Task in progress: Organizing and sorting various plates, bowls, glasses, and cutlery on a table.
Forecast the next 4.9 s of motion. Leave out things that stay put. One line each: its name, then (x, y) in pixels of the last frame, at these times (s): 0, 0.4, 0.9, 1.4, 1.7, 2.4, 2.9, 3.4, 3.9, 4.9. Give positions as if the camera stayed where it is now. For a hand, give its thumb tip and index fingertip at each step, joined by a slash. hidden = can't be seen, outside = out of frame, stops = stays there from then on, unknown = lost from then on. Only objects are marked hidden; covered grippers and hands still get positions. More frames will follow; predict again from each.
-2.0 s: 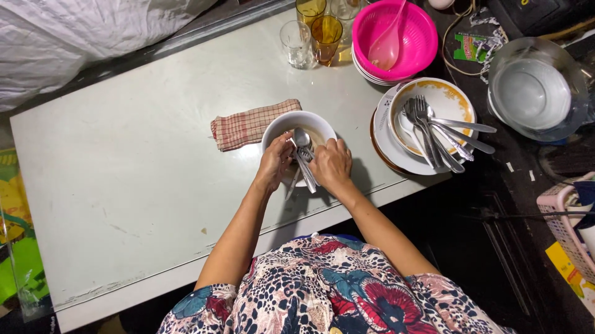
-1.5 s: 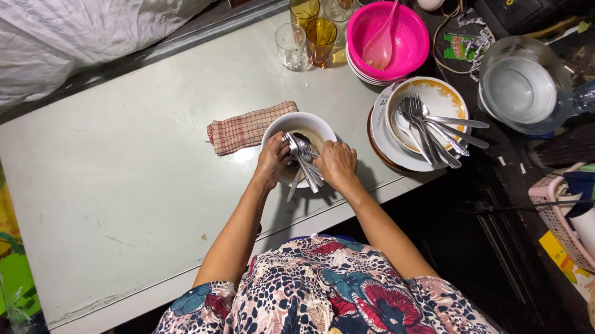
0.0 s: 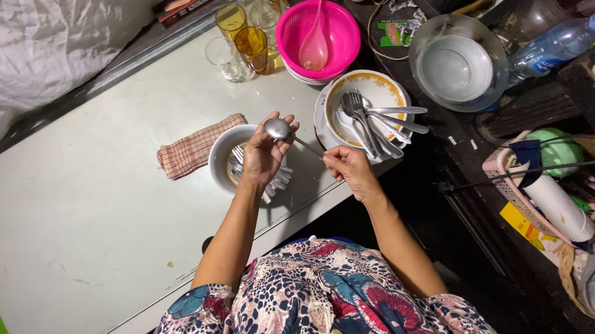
metal spoon: (303, 144) (323, 142) (366, 123) stops
metal fork: hidden hidden hidden hidden hidden (278, 171) (279, 158) (289, 150) (299, 148) (366, 125)
left hand: (270, 133)/(274, 115) (286, 111)/(296, 101) (316, 90)/(333, 84) (293, 101)/(309, 95) (241, 133)/(251, 127) (241, 158)/(249, 151) (237, 143)/(252, 136) (238, 136)/(258, 126) (254, 126)/(271, 119) (322, 96)/(334, 90)
right hand: (325, 159)/(323, 160) (348, 154)/(345, 142) (387, 141)/(389, 129) (370, 134)/(370, 124) (307, 159)/(304, 151) (291, 164)/(297, 157) (300, 162)/(297, 164) (324, 161)/(317, 156) (331, 167)/(327, 161) (395, 140)/(395, 130)

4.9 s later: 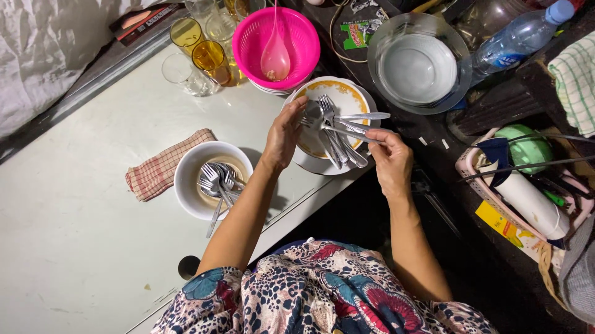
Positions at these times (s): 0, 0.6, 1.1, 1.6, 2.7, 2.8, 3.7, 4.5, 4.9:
metal spoon: hidden hidden (248, 184) (251, 167) (273, 157) (277, 157) (316, 142) (334, 131) (336, 126)
left hand: (292, 104)/(305, 96) (224, 134)/(240, 121) (206, 174)/(216, 164) (212, 173)/(220, 164) (217, 145)/(241, 137) (219, 143)/(244, 134) (259, 114)/(281, 105) (260, 123)/(279, 110) (198, 163)/(215, 151)
right hand: (370, 143)/(369, 133) (321, 149)/(317, 141) (251, 190)/(252, 185) (260, 175)/(267, 173) (313, 169)/(307, 160) (315, 173)/(310, 165) (347, 154)/(347, 143) (353, 146)/(352, 138) (275, 176)/(270, 171)

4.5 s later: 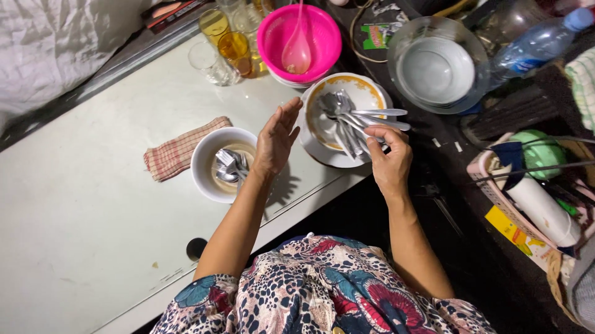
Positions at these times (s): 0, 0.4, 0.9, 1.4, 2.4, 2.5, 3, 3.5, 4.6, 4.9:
metal fork: hidden hidden (256, 168) (262, 165) (274, 153) (278, 151) (310, 139) (333, 135) (350, 123) (350, 123)
left hand: (279, 109)/(298, 99) (214, 144)/(231, 134) (216, 161)/(229, 153) (220, 158)/(228, 153) (221, 139)/(243, 129) (226, 136)/(248, 126) (255, 115)/(278, 111) (285, 102)/(304, 97) (265, 109)/(283, 102) (224, 144)/(237, 137)
right hand: (369, 139)/(369, 131) (288, 163)/(284, 158) (258, 180)/(259, 170) (266, 167)/(269, 164) (305, 169)/(302, 164) (313, 169)/(309, 163) (340, 162)/(338, 153) (362, 154)/(363, 141) (355, 141)/(355, 134) (291, 165)/(287, 160)

